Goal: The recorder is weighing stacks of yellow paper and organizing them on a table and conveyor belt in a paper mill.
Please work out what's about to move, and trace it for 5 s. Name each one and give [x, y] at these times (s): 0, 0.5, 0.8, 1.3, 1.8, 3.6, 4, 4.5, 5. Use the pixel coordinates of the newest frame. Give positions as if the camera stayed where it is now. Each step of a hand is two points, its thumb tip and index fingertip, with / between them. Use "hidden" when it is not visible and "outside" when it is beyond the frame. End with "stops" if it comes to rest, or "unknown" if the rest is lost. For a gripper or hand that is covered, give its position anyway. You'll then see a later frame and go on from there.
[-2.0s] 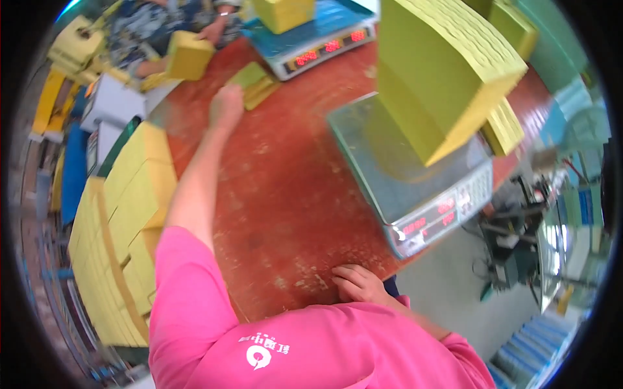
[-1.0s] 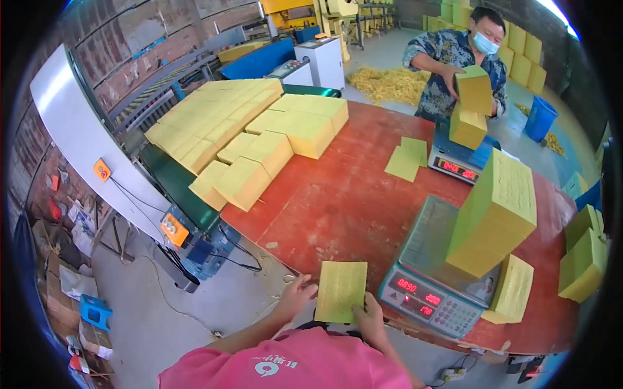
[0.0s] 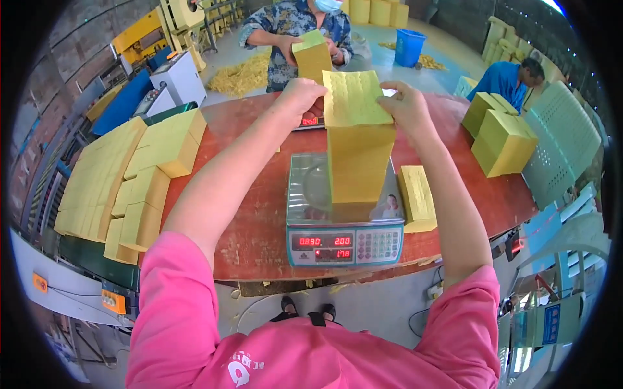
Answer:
tall stack of yellow paper: [359, 156] [359, 156] [359, 156] [359, 156] [359, 156] [331, 165] [426, 135] [474, 145] [490, 140]
left hand: [328, 90]/[328, 97] [330, 97]/[328, 106] [329, 96]/[323, 106] [292, 123]/[289, 128] [228, 256]/[222, 247] [314, 137]/[322, 150] [363, 111]/[365, 103] [465, 127]/[460, 137] [488, 132]/[481, 136]
right hand: [380, 102]/[383, 89] [385, 109]/[388, 97] [386, 109]/[387, 99] [415, 166]/[411, 159] [366, 294]/[360, 291] [353, 233]/[336, 232] [447, 187]/[426, 195] [480, 170]/[470, 175] [487, 182]/[485, 179]

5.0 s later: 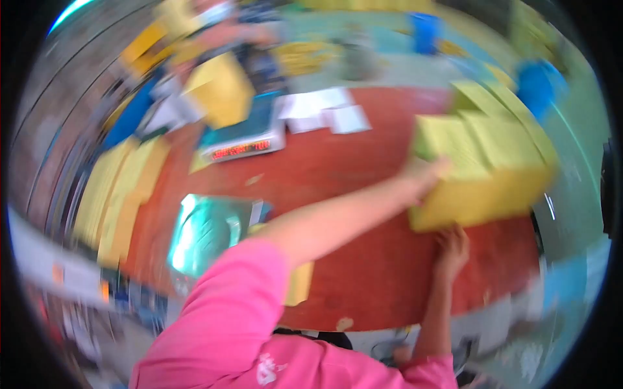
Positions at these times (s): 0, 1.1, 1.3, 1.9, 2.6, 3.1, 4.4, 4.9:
tall stack of yellow paper: [448, 175] [418, 191] stops
block of yellow paper: hidden [125, 237] [126, 239] [140, 276] [193, 230] [198, 226] stops
block of yellow paper: [124, 212] [124, 212] [124, 212] [124, 212] [124, 212] [128, 209] [145, 275] [123, 245]
left hand: [451, 157]/[448, 161] [120, 229]/[115, 226] [124, 232]/[119, 227] [126, 271]/[131, 263] [176, 257]/[193, 267] [133, 201]/[121, 196] [138, 286]/[146, 277] [113, 256]/[127, 243]
right hand: [456, 233]/[458, 224] [169, 290]/[166, 289] [167, 306]/[167, 305] [145, 296]/[149, 279] [181, 256]/[173, 229] [139, 261]/[136, 246] [148, 281]/[156, 265] [150, 248]/[163, 241]

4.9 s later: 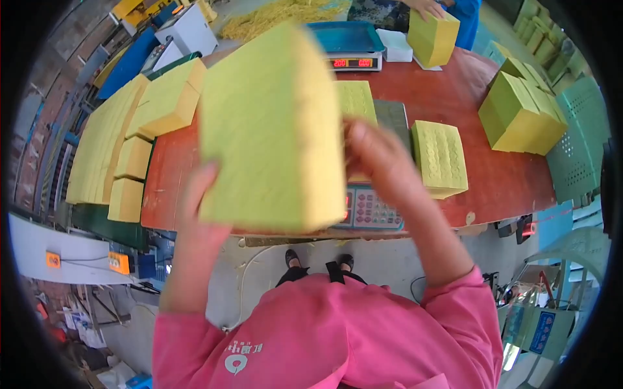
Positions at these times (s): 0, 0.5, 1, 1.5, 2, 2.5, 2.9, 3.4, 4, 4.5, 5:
block of yellow paper: [355, 107] [355, 107] [355, 107] [340, 156] [340, 150] [340, 150] [340, 150] [340, 150] [324, 162] [329, 174] [425, 112]
block of yellow paper: [273, 131] [346, 90] [339, 90] [342, 84] [342, 114] [342, 114] [342, 114] [342, 114] [316, 100] [312, 114] [384, 44]
left hand: [207, 172]/[233, 148] [316, 62]/[324, 72] [303, 72]/[312, 84] [309, 86]/[325, 85] [226, 193]/[210, 180] [235, 211]/[216, 199] [254, 186]/[237, 165] [261, 62]/[263, 49] [293, 67]/[300, 80] [285, 82]/[302, 95] [360, 17]/[379, 27]
right hand: [353, 127]/[331, 130] [382, 77]/[368, 88] [376, 83]/[366, 93] [386, 92]/[369, 88] [482, 200]/[475, 187] [434, 217]/[425, 211] [434, 226]/[427, 221] [423, 225]/[413, 219] [362, 102]/[348, 104] [348, 196]/[334, 196] [468, 132]/[444, 125]

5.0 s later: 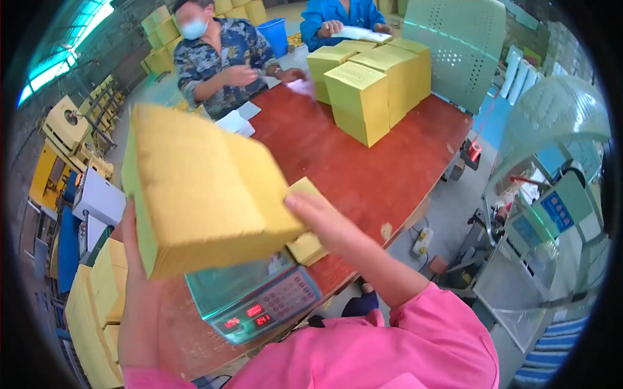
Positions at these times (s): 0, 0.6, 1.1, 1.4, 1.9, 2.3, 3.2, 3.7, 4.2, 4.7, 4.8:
block of yellow paper: [268, 199] [337, 145] [356, 146] [345, 139] stops
block of yellow paper: [185, 190] [303, 125] [337, 112] stops
block of yellow paper: hidden hidden hidden [119, 288] [119, 288] [119, 288] [125, 288] [138, 295] [189, 364] [190, 314] [199, 278]
block of yellow paper: hidden hidden hidden [129, 275] [129, 275] [129, 275] [132, 276] [141, 274] stops
left hand: [156, 187]/[179, 173] [291, 122]/[302, 126] [341, 109]/[342, 117] [311, 123]/[284, 120] [147, 354]/[143, 356] [129, 353]/[124, 353] [116, 275]/[115, 274] [127, 280]/[127, 283] [180, 355]/[166, 348] [167, 327]/[177, 307] [174, 302]/[183, 278]
right hand: [302, 195]/[289, 197] [358, 137]/[349, 146] [386, 163]/[380, 157] [373, 162]/[360, 154] [214, 346]/[209, 349] [206, 354]/[199, 352] [214, 358]/[204, 355] [209, 357]/[201, 354] [238, 385]/[231, 381] [215, 362]/[186, 327] [209, 329]/[179, 299]

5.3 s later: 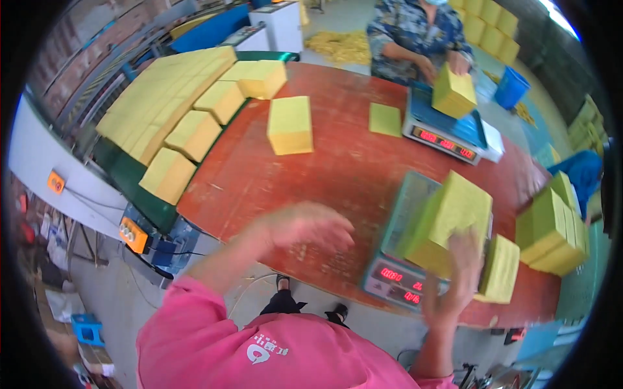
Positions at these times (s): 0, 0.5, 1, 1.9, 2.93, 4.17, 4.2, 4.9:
block of yellow paper: [448, 226] [446, 226] [446, 226] [446, 226] [446, 226] [438, 241] [441, 239] [453, 221]
block of yellow paper: [263, 79] [264, 81] [257, 108] [269, 257] [452, 227] [480, 188] [483, 185] [498, 177]
left hand: [328, 203]/[346, 218] [266, 69]/[264, 62] [271, 96]/[268, 86] [228, 280]/[219, 263] [411, 214]/[423, 195] [438, 191]/[438, 184] [440, 186]/[439, 180] [281, 257]/[287, 251]
right hand: [424, 268]/[434, 242] [274, 256]/[271, 242] [276, 255]/[273, 244] [298, 265]/[301, 249] [480, 248]/[466, 227] [492, 220]/[482, 205] [494, 214]/[482, 199] [498, 307]/[494, 297]

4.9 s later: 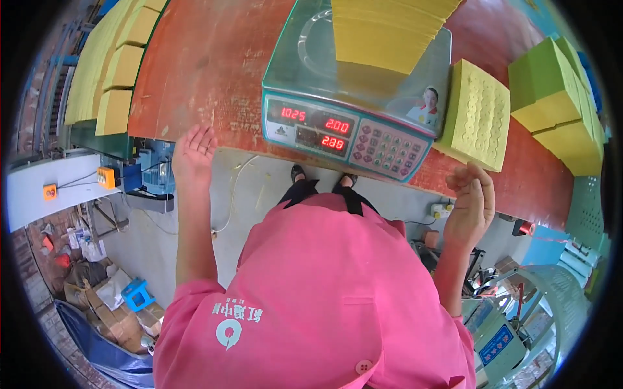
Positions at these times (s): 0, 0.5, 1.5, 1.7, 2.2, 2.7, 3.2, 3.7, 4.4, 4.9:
thin sheaf of yellow paper: outside outside outside outside outside outside outside outside [235, 164] outside
left hand: [183, 129]/[197, 122] [202, 101]/[219, 92] [471, 189]/[482, 178] [435, 151]/[440, 144] [257, 22]/[255, 20] outside [265, 1]/outside outside [231, 198]/[231, 191] [199, 67]/[228, 49]
right hand: [478, 181]/[470, 163] [470, 188]/[466, 171] [462, 221]/[460, 209] [460, 209]/[455, 199] [295, 178]/[289, 170] [282, 170]/[277, 163] [276, 175]/[272, 163] [281, 175]/[276, 163] [255, 181]/[252, 175] [352, 29]/outside

